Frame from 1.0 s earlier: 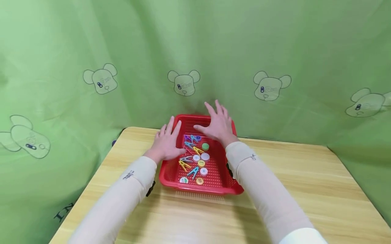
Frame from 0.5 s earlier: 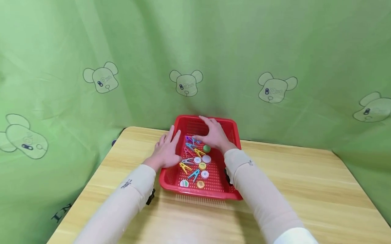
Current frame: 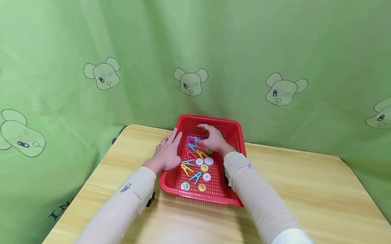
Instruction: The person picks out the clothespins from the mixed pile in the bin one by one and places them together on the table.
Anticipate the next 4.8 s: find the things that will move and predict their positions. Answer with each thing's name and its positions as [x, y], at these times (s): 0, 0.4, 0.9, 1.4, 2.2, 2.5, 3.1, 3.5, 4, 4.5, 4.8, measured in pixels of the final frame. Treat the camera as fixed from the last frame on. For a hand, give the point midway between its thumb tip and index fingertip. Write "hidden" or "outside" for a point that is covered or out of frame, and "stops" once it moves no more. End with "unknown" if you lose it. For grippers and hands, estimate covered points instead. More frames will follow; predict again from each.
right hand: [207, 133] [205, 136] [205, 137] [205, 139] [204, 141] [203, 141] [204, 142] [204, 142] [204, 142] [206, 139] [207, 137]

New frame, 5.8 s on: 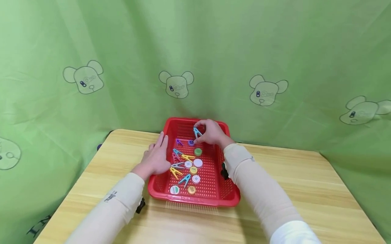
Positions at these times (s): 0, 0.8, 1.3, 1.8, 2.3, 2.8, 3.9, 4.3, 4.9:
light blue clothespin: [197, 132] [211, 125] [222, 125] [232, 127] [240, 131] [248, 137] [256, 150] [257, 152] [256, 154]
right hand: [204, 134] [217, 126] [229, 127] [239, 130] [246, 134] [253, 140] [262, 152] [263, 154] [261, 156]

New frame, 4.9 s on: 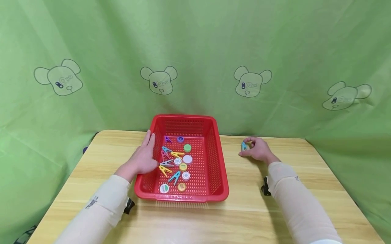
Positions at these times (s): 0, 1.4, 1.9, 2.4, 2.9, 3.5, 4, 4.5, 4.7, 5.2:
right hand: [250, 148] [251, 145] [252, 137] [247, 129] [238, 123] [221, 118] [209, 118] [198, 118] [194, 118] [186, 123]

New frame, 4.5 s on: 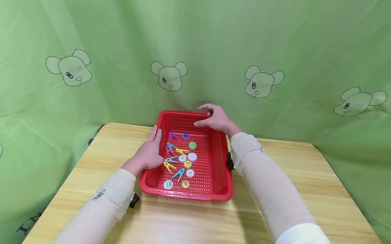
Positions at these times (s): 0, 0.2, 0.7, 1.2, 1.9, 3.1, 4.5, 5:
right hand: [206, 117] [201, 117] [193, 120] [189, 124] [184, 128] [182, 134] stops

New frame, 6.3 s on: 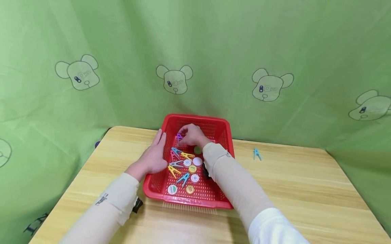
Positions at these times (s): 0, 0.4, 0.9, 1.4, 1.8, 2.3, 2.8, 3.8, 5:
purple clothespin: [179, 137] [184, 133] [192, 125] [204, 119] [213, 117] [227, 116] [237, 118] [256, 127] [270, 143]
right hand: [188, 139] [193, 135] [201, 127] [212, 121] [221, 119] [234, 118] [244, 121] [262, 129] [277, 145]

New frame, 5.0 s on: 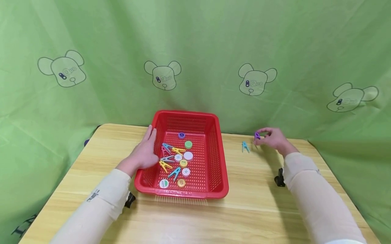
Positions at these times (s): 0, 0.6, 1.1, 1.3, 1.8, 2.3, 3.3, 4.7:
purple clothespin: [257, 136] [257, 141] [255, 145] stops
right hand: [263, 138] [263, 142] [262, 146] [261, 146] [261, 148] [261, 148] [261, 135] [227, 118]

